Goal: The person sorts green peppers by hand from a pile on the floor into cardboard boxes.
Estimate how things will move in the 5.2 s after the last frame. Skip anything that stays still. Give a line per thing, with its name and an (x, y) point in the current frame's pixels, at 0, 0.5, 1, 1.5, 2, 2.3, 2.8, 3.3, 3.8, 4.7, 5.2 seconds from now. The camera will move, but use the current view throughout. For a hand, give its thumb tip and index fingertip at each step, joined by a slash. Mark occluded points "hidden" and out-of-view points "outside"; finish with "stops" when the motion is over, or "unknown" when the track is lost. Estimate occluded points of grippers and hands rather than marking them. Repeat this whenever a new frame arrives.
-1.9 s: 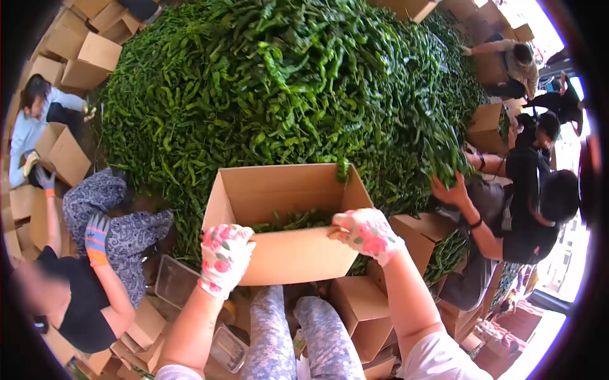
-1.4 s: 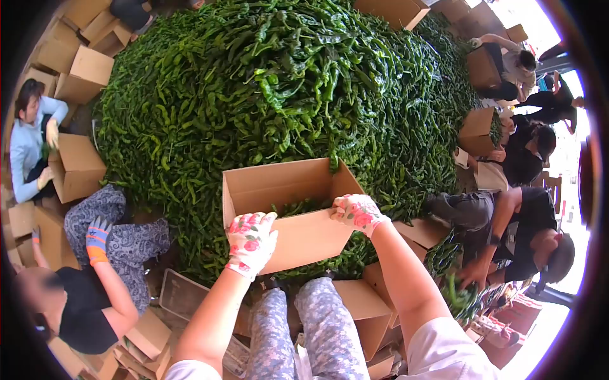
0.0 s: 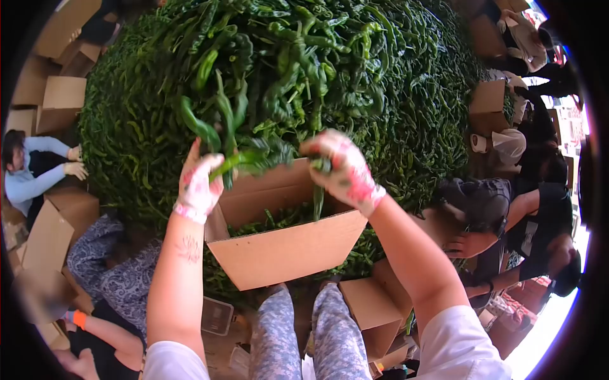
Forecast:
open cardboard box: (284, 228) (284, 228) (284, 228) (284, 228) (284, 228) (284, 228) (284, 228) (284, 228) (284, 228) (284, 228) (283, 283)
bunch of green peppers: (257, 147) (293, 206) hidden hidden hidden hidden hidden hidden hidden hidden hidden
bunch of green peppers: hidden (279, 85) (284, 133) (287, 201) (287, 201) (287, 201) (287, 201) hidden hidden hidden hidden
bunch of green peppers: hidden hidden hidden hidden hidden (276, 63) (266, 74) (277, 189) (272, 200) hidden hidden
bunch of green peppers: hidden hidden hidden hidden hidden hidden hidden hidden (296, 127) (295, 204) (297, 269)
left hand: (219, 158)/(215, 129) (247, 58)/(221, 58) (251, 161)/(248, 136) (259, 206)/(267, 196) (247, 62)/(217, 62) (270, 64)/(220, 49) (260, 84)/(226, 65) (238, 232)/(246, 192) (259, 106)/(224, 103) (269, 259)/(278, 234) (254, 325)/(251, 316)
right hand: (315, 167)/(308, 149) (313, 85)/(333, 61) (307, 164)/(310, 133) (261, 73)/(268, 50) (402, 199)/(402, 188) (281, 48)/(294, 42) (268, 87)/(294, 82) (337, 210)/(316, 195) (344, 105)/(362, 99) (333, 238)/(318, 204) (354, 288)/(361, 268)

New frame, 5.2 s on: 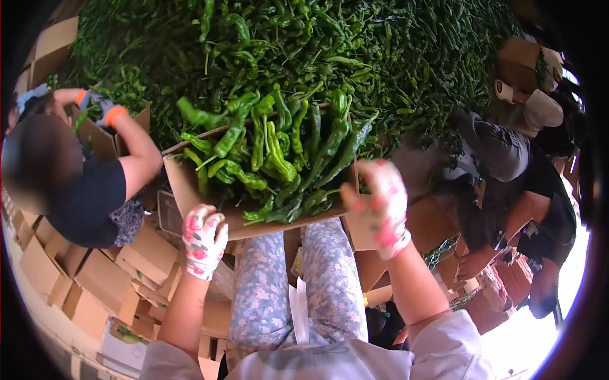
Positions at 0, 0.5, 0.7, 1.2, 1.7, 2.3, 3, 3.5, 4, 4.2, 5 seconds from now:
open cardboard box: (262, 176) (252, 193) (259, 214) (291, 308) (337, 365) (330, 374) (316, 331) (328, 337) stops
open cardboard box: (369, 252) (369, 252) (369, 252) (369, 252) (369, 252) (369, 252) (369, 252) (369, 252) (309, 221) (312, 243) (337, 233)
bright green pepper: hidden (304, 193) (304, 193) (304, 193) (304, 193) (304, 193) (304, 193) (324, 360) hidden hidden hidden
left hand: (227, 231)/(224, 218) (189, 209)/(183, 219) (182, 216)/(176, 222) (189, 306)/(177, 289) outside (361, 379)/(364, 374) (349, 350)/(356, 350) (291, 289)/(287, 278) (289, 236)/(284, 228) (301, 270)/(299, 262) (336, 277)/(334, 273)
right hand: (348, 189)/(359, 160) (332, 211)/(336, 207) (347, 250)/(351, 250) (354, 359)/(356, 360) outside outside (294, 354)/(293, 355) (322, 360)/(327, 362) (337, 340)/(346, 335) (335, 332)/(341, 326) (356, 274)/(355, 272)

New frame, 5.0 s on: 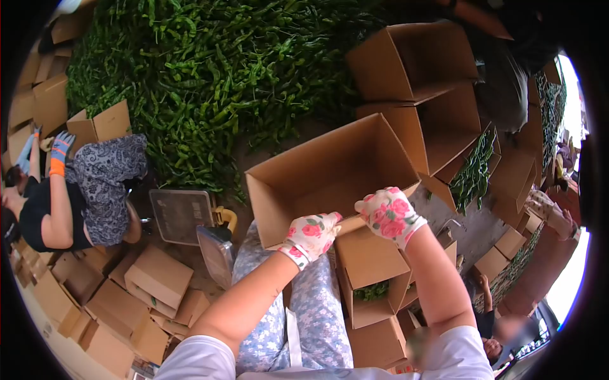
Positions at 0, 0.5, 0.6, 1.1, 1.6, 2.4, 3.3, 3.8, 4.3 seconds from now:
open cardboard box: (331, 179) (305, 159) (299, 153) stops
bunch of green peppers: hidden hidden hidden (251, 98) (251, 97) (296, 153) hidden hidden hidden
bunch of green peppers: hidden hidden hidden hidden hidden (262, 116) (313, 132) (297, 126) hidden
bunch of green peppers: hidden hidden hidden hidden hidden hidden hidden (282, 77) (293, 84)
left hand: (337, 228)/(335, 224) (261, 135)/(266, 138) (225, 122)/(225, 126) (214, 107)/(209, 122) (222, 90)/(226, 100) (222, 119)/(225, 133) (304, 137)/(307, 144) (242, 105)/(240, 111) (250, 76)/(261, 79)
right hand: (368, 215)/(365, 213) (307, 157)/(311, 152) (281, 113)/(288, 118) (265, 66)/(282, 68) (238, 82)/(247, 73) (266, 74)/(290, 73) (337, 134)/(341, 127) (317, 30)/(330, 26) (297, 46)/(300, 47)

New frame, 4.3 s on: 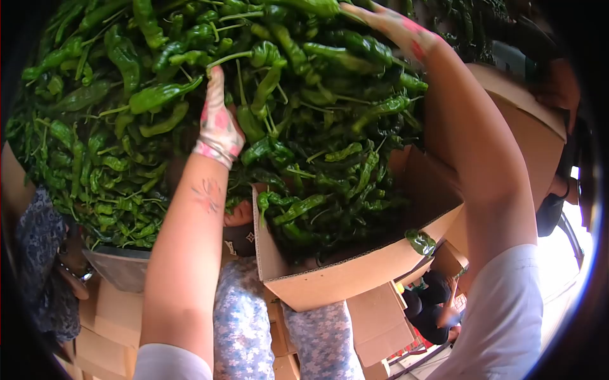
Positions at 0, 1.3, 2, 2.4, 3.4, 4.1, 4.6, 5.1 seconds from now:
open cardboard box: (347, 237) (367, 267) (367, 315) (425, 329) (416, 267) (421, 256) stops
bunch of green peppers: (314, 90) (380, 255) hidden hidden hidden hidden hidden hidden
bunch of green peppers: hidden hidden hidden hidden hidden hidden (352, 183) (343, 209)
left hand: (218, 65)/(240, 66) (319, 299)/(300, 287) (281, 375)/(270, 368) outside (425, 272)/(420, 269) (296, 228)/(283, 224) (316, 213)/(306, 206) (318, 211)/(325, 198)
right hand: (347, 13)/(335, 11) (447, 249)/(449, 245) (418, 328)/(420, 324) (460, 335)/(463, 333) (431, 278)/(434, 274) (433, 252)/(444, 220) (401, 136)/(406, 129) (358, 210)/(370, 178)

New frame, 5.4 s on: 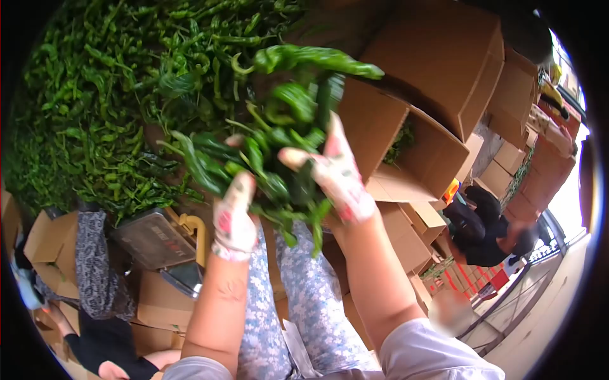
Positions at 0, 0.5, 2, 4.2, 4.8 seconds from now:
bunch of green peppers: (276, 142) (423, 158) hidden hidden hidden
left hand: (250, 172)/(250, 141) (392, 189)/(390, 153) (466, 266)/(455, 189) (227, 160)/(219, 152) (187, 135)/(169, 131)
right hand: (294, 158)/(314, 102) (458, 195)/(472, 163) (469, 296)/(458, 250) (312, 165)/(322, 158) (296, 150)/(312, 146)

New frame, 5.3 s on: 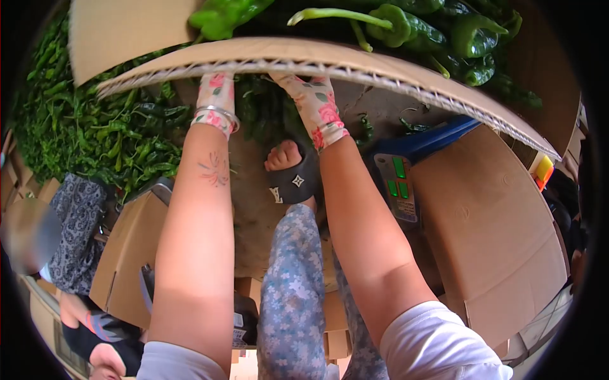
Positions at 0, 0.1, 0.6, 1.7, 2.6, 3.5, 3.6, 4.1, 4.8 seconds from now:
bunch of green peppers: (262, 104) (264, 106) outside (492, 330) hidden hidden hidden hidden hidden
bunch of green peppers: hidden hidden hidden hidden (159, 130) (55, 279) hidden hidden (493, 370)
left hand: (235, 67)/(222, 63) (238, 63)/(236, 57) outside (340, 327)/(338, 310) (126, 125)/(131, 132) unknown
right hand: (301, 89)/(306, 69) (267, 93)/(290, 62) outside (435, 376)/(447, 370) (157, 119)/(181, 81) unknown

